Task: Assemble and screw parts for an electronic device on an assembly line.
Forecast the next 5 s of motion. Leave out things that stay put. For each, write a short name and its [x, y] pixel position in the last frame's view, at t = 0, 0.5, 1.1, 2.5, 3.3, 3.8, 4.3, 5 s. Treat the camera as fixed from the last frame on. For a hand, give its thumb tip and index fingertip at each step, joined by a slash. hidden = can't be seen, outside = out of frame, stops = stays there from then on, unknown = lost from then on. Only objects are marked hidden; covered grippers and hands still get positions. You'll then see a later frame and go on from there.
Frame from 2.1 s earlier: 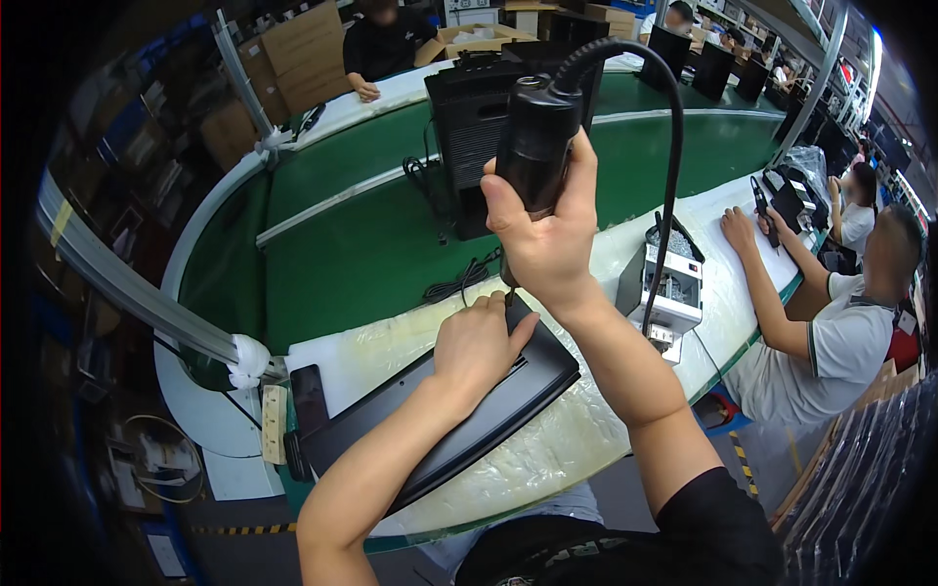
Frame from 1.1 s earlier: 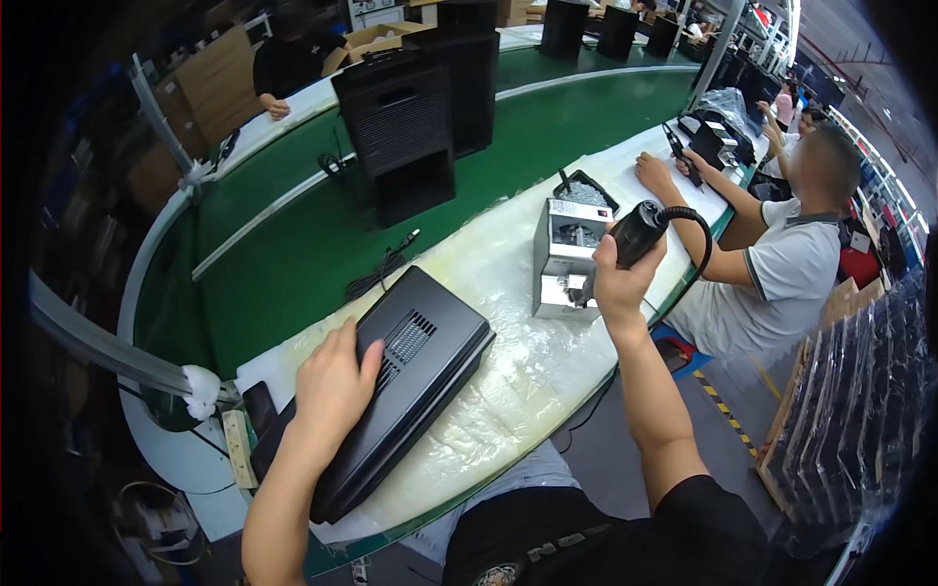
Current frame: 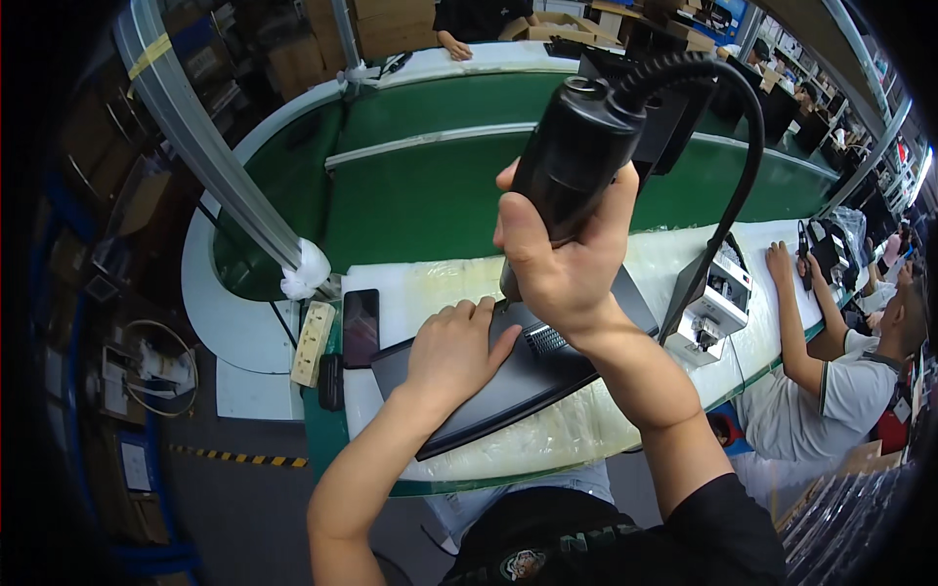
black corded electric screwdriver: [557, 190] [531, 194] [796, 301] [792, 40] [741, 22] [830, 322] [766, 308] [810, 236]
black vented device housing: [513, 359] [511, 359] [518, 350] [623, 260] [625, 259] [584, 249] [580, 288] [596, 298]
left hand: [514, 332]/[485, 303] [515, 334]/[486, 304] [356, 315]/[403, 331] [686, 186]/[640, 147] [691, 186]/[641, 144] [475, 196]/[494, 189] [562, 155]/[542, 198] [595, 294]/[557, 250]
right hand: [487, 208]/[573, 116] [465, 219]/[545, 124] [798, 272]/[829, 265] unknown

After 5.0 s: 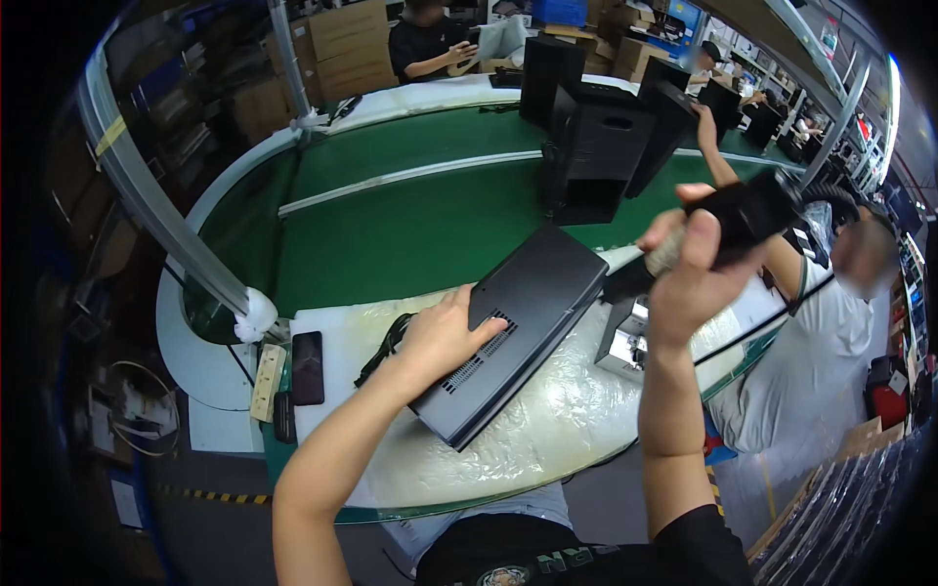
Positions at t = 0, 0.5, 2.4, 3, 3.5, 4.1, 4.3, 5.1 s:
black corded electric screwdriver: [701, 237] [527, 173] [704, 315] [485, 262] [414, 262] [393, 240] [643, 290] [674, 324]
black vented device housing: [506, 330] [495, 345] [501, 332] [463, 362] [450, 374] [482, 337] stops
left hand: [502, 326]/[466, 286] [500, 326]/[468, 292] [399, 376]/[390, 355] [416, 379]/[406, 360] [418, 378]/[407, 359] [410, 378]/[400, 358] [411, 378]/[400, 359] [405, 383]/[398, 360]
right hand: [709, 212]/[730, 195] [495, 162]/[535, 132] [689, 302]/[728, 294] [443, 255]/[482, 180] [355, 287]/[388, 233] [347, 274]/[403, 171] [629, 267]/[667, 231] [678, 306]/[707, 260]

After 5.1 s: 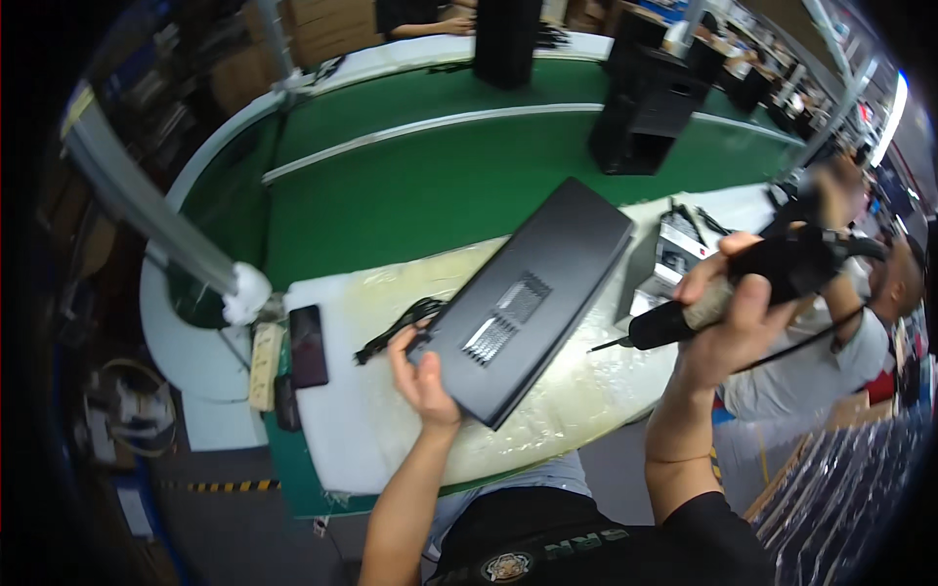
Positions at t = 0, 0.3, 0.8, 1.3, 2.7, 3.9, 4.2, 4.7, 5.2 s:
black corded electric screwdriver: [733, 290] [505, 244] [381, 262] [489, 199] [592, 366] [591, 294] stops
black vented device housing: [525, 300] [494, 348] [507, 323] [496, 331] [577, 81] stops
left hand: [428, 357]/[418, 330] [437, 352]/[426, 327] [441, 353]/[428, 329] [408, 351]/[421, 329] [498, 119]/[509, 111] [435, 319]/[443, 314] [431, 318]/[438, 317] [426, 300]/[435, 307] [431, 305]/[438, 308]
right hand: [756, 274]/[773, 230] [478, 265]/[563, 115] [357, 298]/[400, 207] [436, 197]/[497, 111] [587, 348]/[559, 339] [441, 291]/[436, 286] stops

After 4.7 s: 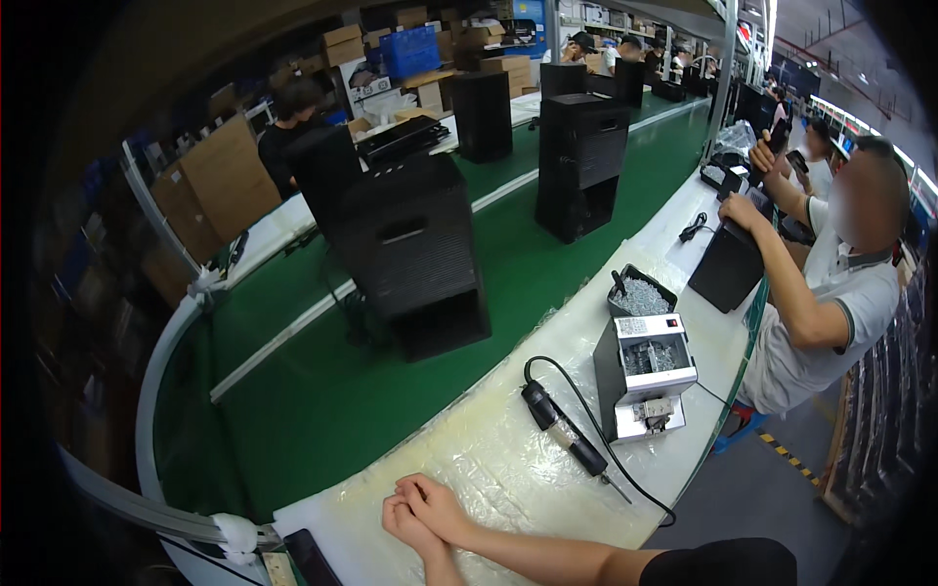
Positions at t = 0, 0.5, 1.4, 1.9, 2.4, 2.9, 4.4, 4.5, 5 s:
left hand: [401, 498]/[413, 502] [409, 499]/[417, 502] [409, 500]/[417, 504] [408, 500]/[417, 501] [409, 499]/[418, 501] [368, 508]/[373, 486] [393, 501]/[382, 488] stops
right hand: [407, 487]/[402, 484] [412, 486]/[407, 486] [412, 486]/[406, 487] [412, 486]/[406, 486] [412, 486]/[407, 485] [404, 488]/[388, 484] [397, 511]/[395, 500] stops

